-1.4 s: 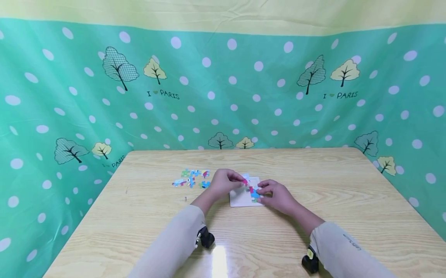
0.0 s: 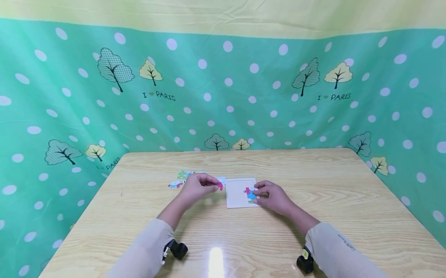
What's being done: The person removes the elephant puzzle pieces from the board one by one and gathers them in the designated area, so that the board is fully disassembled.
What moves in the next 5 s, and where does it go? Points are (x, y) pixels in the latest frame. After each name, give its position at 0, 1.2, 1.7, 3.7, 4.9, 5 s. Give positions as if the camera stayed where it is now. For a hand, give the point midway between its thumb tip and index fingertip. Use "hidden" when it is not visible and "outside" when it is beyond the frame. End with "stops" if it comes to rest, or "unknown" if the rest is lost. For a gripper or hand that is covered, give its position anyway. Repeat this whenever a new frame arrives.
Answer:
pink and white puzzle piece: (221, 183) (198, 187) (187, 189) (172, 199) hidden hidden
left hand: (216, 188) (192, 190) (181, 190) (165, 198) (186, 187) (188, 187)

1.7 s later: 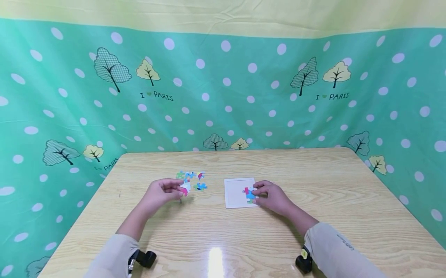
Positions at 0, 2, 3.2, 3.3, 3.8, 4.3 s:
pink and white puzzle piece: (185, 189) (170, 200) hidden hidden hidden hidden
left hand: (180, 190) (164, 198) (184, 188) (186, 187) (202, 186) (214, 186)

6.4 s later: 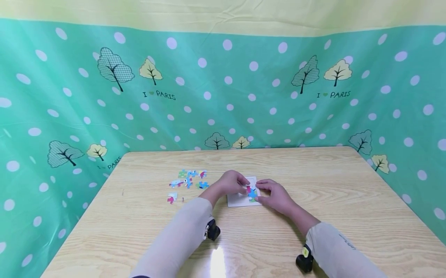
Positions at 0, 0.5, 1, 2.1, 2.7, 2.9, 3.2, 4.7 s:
pink and blue puzzle piece: (251, 190) (251, 190) (251, 190) (251, 190) (251, 188) (251, 188) (251, 189) (239, 183)
left hand: (246, 190) (247, 192) (247, 192) (247, 190) (246, 192) (246, 192) (247, 190) (235, 185)

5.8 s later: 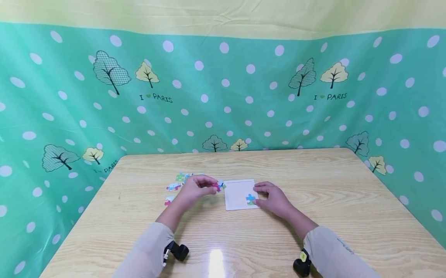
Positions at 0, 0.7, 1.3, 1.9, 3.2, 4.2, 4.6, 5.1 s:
pink and blue puzzle piece: (220, 186) (208, 187) (195, 189) (185, 196) (182, 200) stops
left hand: (215, 189) (203, 186) (193, 190) (181, 195) (178, 195) (200, 187) (212, 187) (230, 190)

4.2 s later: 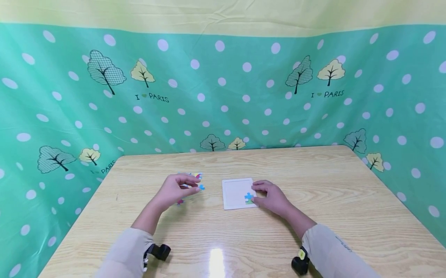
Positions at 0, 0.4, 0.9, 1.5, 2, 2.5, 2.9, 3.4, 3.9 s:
left hand: (197, 187) (209, 187) (227, 189) (240, 195) (245, 200) (247, 201) (248, 201) (247, 200) (241, 195)

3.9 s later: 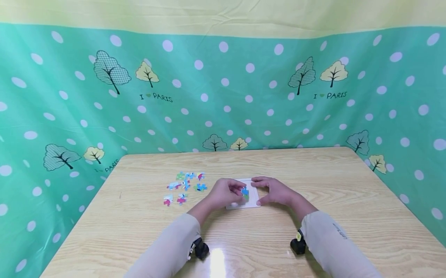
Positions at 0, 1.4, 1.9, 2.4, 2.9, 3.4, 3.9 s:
blue and green puzzle piece: (245, 195) (233, 194) (222, 195) (208, 196) (200, 199) (197, 199) (196, 200)
left hand: (243, 195) (229, 196) (217, 196) (203, 199) (194, 201) stops

